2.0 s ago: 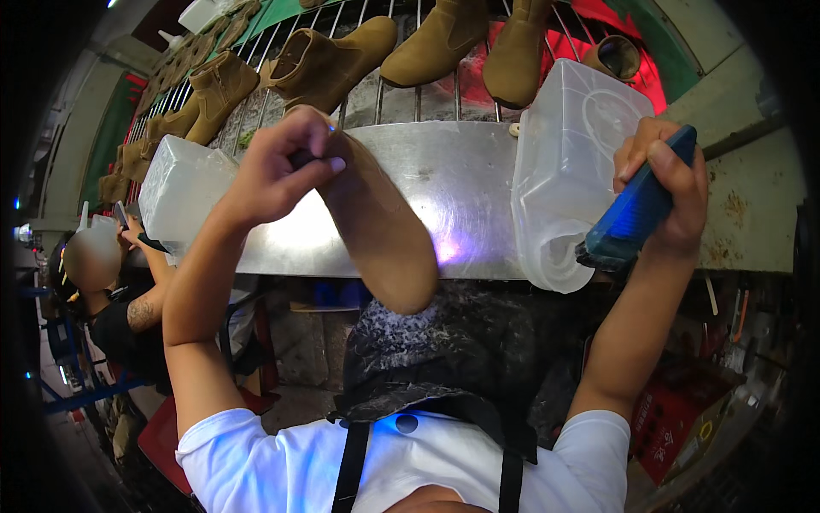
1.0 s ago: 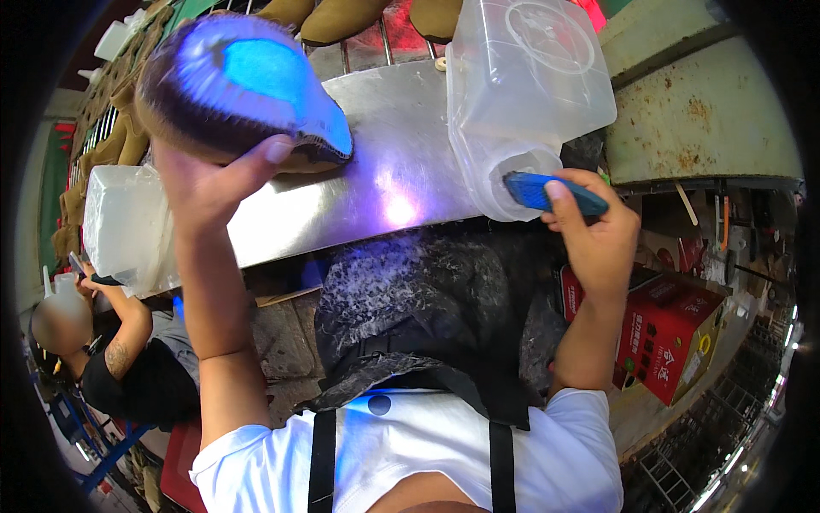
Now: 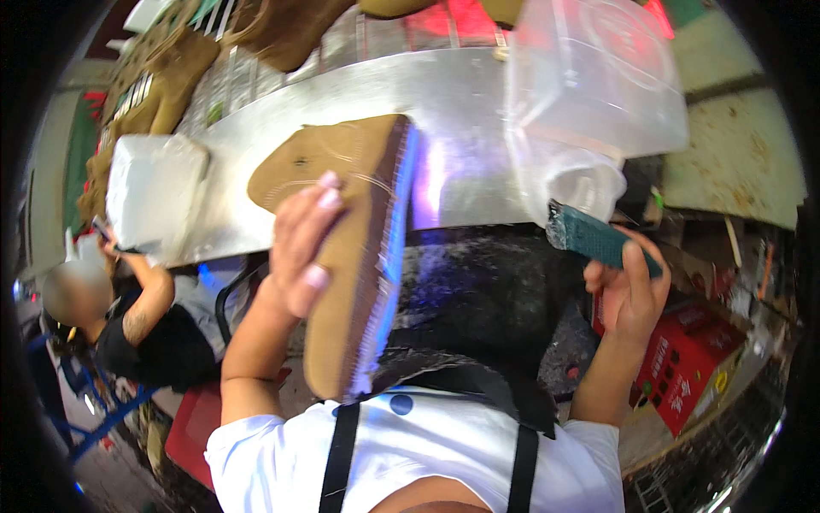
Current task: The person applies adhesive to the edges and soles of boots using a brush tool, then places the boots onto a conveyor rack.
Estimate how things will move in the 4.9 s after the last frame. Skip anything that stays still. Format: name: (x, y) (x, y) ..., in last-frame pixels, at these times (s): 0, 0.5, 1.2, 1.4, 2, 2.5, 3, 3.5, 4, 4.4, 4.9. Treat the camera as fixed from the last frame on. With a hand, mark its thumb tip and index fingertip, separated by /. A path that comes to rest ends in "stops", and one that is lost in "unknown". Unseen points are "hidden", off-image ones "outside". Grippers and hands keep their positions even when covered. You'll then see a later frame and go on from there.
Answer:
blue-green glue brush: (600, 240) (448, 245) (452, 264) (466, 217) (473, 209) (457, 263) (467, 298) (501, 309) (533, 310) (533, 315) (525, 405)
tan suede ankle boot: (346, 231) (344, 233) (341, 221) (342, 217) (343, 219) (343, 218) (344, 231) (361, 257) (367, 260) (374, 262) (392, 262)
left hand: (313, 264)/(326, 198) (351, 281)/(334, 281) (350, 290)/(323, 292) (348, 293)/(326, 294) (340, 290)/(328, 299) (340, 285)/(341, 297) (349, 277)/(349, 283) (369, 248)/(358, 240) (373, 240)/(365, 223) (379, 244)/(383, 228) (389, 231)/(401, 195)
right hand: (634, 243)/(613, 228) (468, 273)/(452, 231) (448, 278)/(449, 246) (465, 230)/(468, 204) (471, 221)/(471, 187) (456, 279)/(457, 242) (466, 319)/(464, 286) (526, 320)/(499, 314) (550, 340)/(540, 299) (544, 334)/(533, 298) (529, 415)/(526, 383)

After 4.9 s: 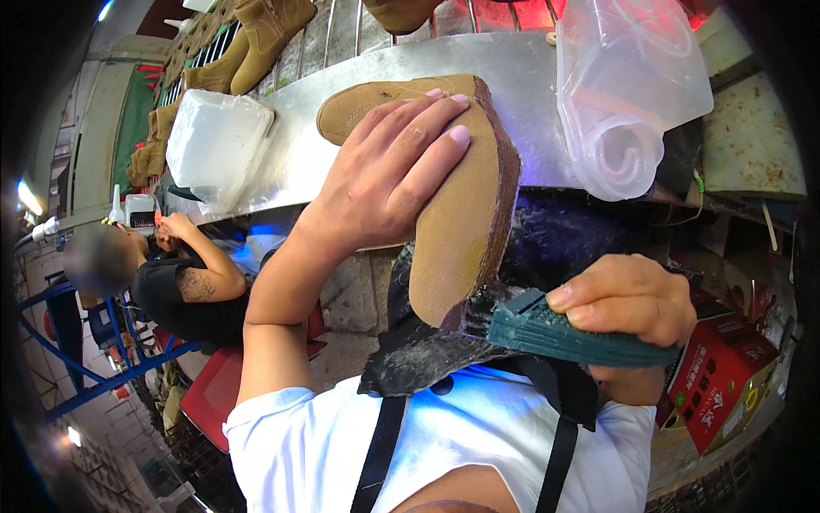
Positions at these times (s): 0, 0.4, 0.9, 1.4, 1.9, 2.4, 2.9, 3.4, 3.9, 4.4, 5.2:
blue-green glue brush: (574, 333) (616, 352) (686, 263) (673, 98) (669, 49) (613, 133) (562, 141) (615, 191) (645, 169) (654, 217) (621, 161)
tan suede ankle boot: (448, 192) (480, 173) (526, 120) (499, 84) (472, 71) (471, 72) (453, 79) (412, 77) (360, 90) (423, 150) (440, 181)
left hand: (448, 169)/(462, 124) (466, 167)/(491, 89) (484, 144)/(529, 30) (457, 161)/(497, 35) (425, 165)/(468, 22) (432, 167)/(468, 49) (426, 137)/(447, 25) (402, 173)/(416, 73) (398, 205)/(373, 127) (383, 149)/(405, 72) (406, 175)/(454, 94)
right hand: (578, 347)/(575, 306) (618, 380)/(629, 320) (687, 314)/(706, 270) (689, 168)/(676, 77) (707, 119)/(683, 12) (636, 166)/(617, 106) (580, 172)/(561, 133) (614, 210)/(612, 174) (645, 172)/(648, 161) (679, 208)/(665, 198) (634, 186)/(628, 131)

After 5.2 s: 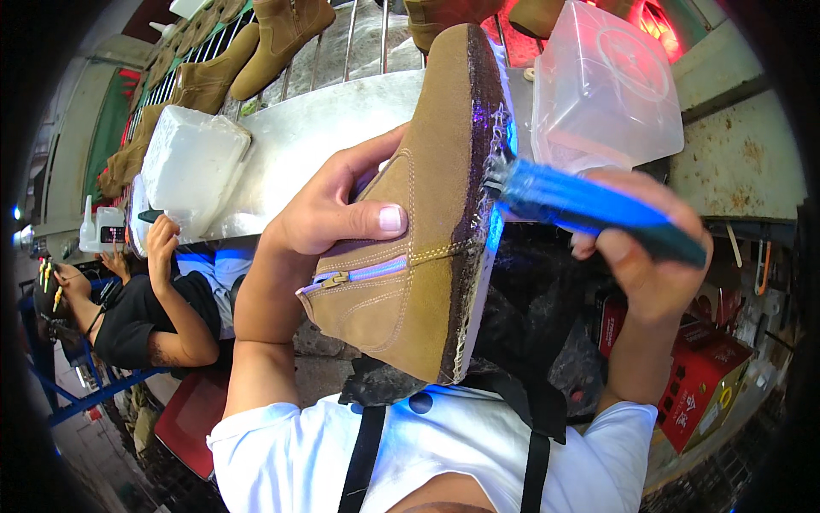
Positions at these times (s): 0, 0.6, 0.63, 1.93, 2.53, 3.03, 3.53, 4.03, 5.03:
blue-green glue brush: (596, 212) (571, 274) (570, 274) (587, 305) (596, 285) (609, 316) (678, 222) (652, 296) (714, 285)
tan suede ankle boot: (425, 224) (425, 229) (425, 229) (410, 213) (409, 210) (418, 208) (428, 212) (418, 216) (418, 223)
left hand: (398, 223)/(439, 136) (413, 218)/(440, 132) (414, 216)/(440, 132) (398, 142)/(434, 129) (408, 135)/(435, 127) (399, 124)/(434, 140) (393, 128)/(438, 141) (394, 134)/(436, 147) (385, 147)/(443, 156)
right hand: (607, 235)/(604, 183) (576, 314)/(584, 250) (575, 316)/(583, 251) (616, 310)/(599, 258) (619, 319)/(598, 256) (613, 341)/(620, 313) (685, 271)/(678, 180) (659, 323)/(660, 280) (718, 308)/(712, 297)

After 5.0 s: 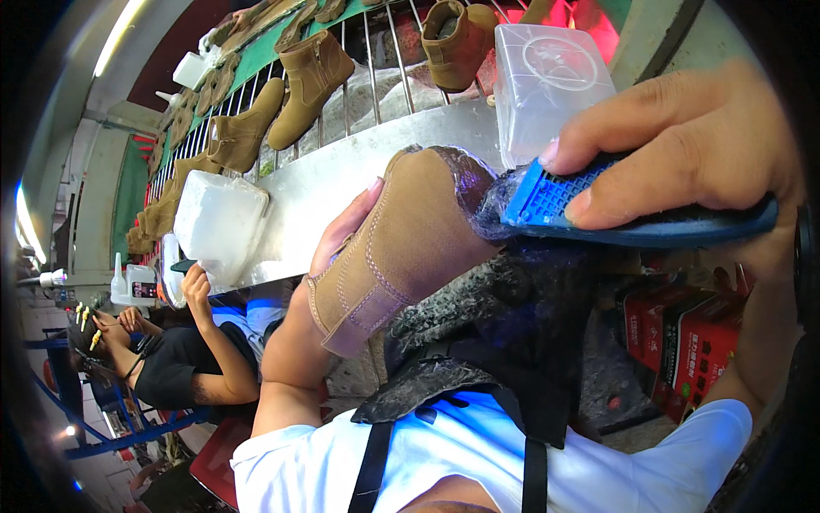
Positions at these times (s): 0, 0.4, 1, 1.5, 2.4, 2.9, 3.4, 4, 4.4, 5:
blue-green glue brush: (621, 209) (654, 211) (608, 227) (568, 234) (593, 223) (640, 176) (579, 54) (578, 70) (576, 66) (583, 69)
tan suede ankle boot: (407, 244) (412, 258) (407, 309) (413, 310) (406, 310) (349, 137) (398, 45) (417, 50) (418, 60) (428, 58)
left hand: (370, 187)/(420, 187) (376, 230)/(443, 238) (385, 279)/(467, 308) (413, 282)/(481, 311) (391, 298)/(469, 313) (330, 202)/(347, 154) (379, 30)/(411, 15) (417, 46)/(450, 41) (419, 43)/(444, 33) (380, 144)/(370, 172)
right hand: (648, 232)/(610, 215) (678, 236)/(647, 239) (648, 249)/(603, 239) (599, 253)/(572, 244) (613, 237)/(589, 222) (677, 174)/(642, 153) (600, 0)/(584, 38) (608, 9)/(588, 45) (598, 3)/(584, 37) (606, 3)/(586, 38)

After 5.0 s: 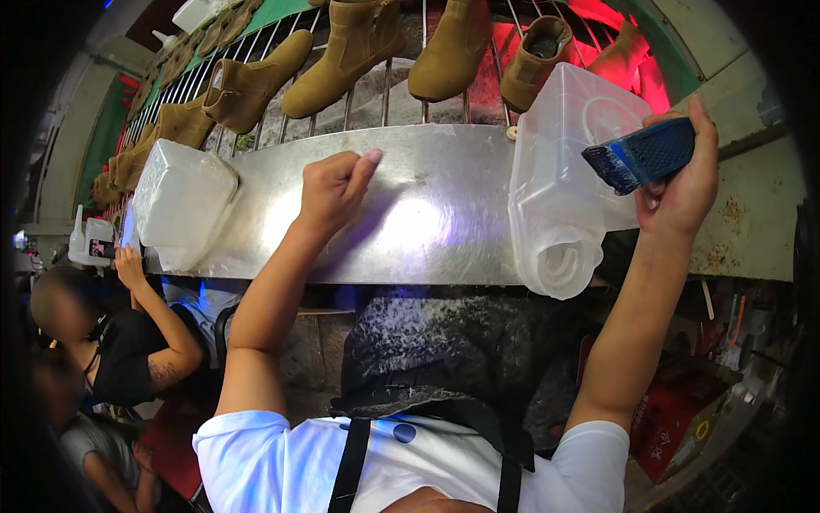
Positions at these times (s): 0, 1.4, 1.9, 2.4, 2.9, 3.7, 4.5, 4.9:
blue-green glue brush: (641, 154) (586, 279) (572, 271) (595, 275) (579, 293) (599, 309) (597, 334) (670, 172)
left hand: (377, 153)/(359, 182) (392, 166)/(371, 180) (392, 167)/(370, 182) (391, 165)/(370, 181) (389, 163)/(368, 179) (389, 163)/(368, 179) (387, 166)/(369, 181) (383, 159)/(372, 176)
right hand: (696, 98)/(659, 123) (576, 291)/(586, 265) (594, 297)/(580, 293) (586, 288)/(599, 274) (565, 297)/(581, 282) (602, 312)/(603, 293) (607, 328)/(604, 309) (709, 154)/(681, 139)

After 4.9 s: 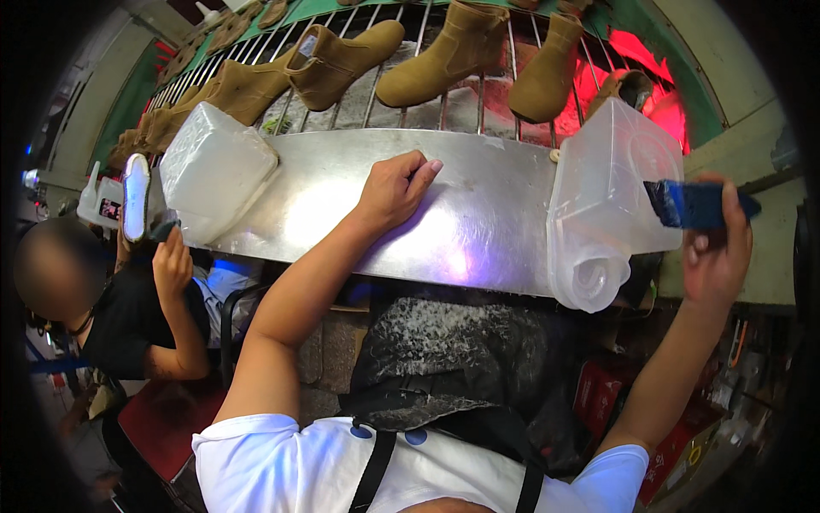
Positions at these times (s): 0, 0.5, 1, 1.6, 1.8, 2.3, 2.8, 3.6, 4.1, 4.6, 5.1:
blue-green glue brush: (698, 205) (686, 176) (684, 177) (683, 175) (686, 176) (689, 179) (689, 182) (682, 187) (682, 178) (691, 242) (628, 293)
tan suede ankle boot: (250, 88) (250, 88) (250, 88) (250, 88) (250, 88) (250, 88) (250, 88) (292, 77) outside (444, 220) (421, 188)
left hand: (438, 162)/(422, 178) (375, 48)/(370, 65) (448, 113)/(438, 143) (453, 117)/(436, 155) (466, 131)/(452, 140) (471, 135)/(457, 137) (397, 46)/(379, 39) (256, 43)/(245, 52) outside (402, 123)/(411, 91) (440, 249)/(518, 232)
right hand: (731, 192)/(709, 178) (718, 141)/(694, 154) (715, 141)/(691, 153) (715, 139)/(692, 142) (717, 142)/(694, 144) (719, 145)/(696, 154) (719, 146)/(695, 161) (713, 147)/(688, 162) (711, 140)/(690, 155) (726, 213)/(696, 208) (629, 284)/(631, 276)

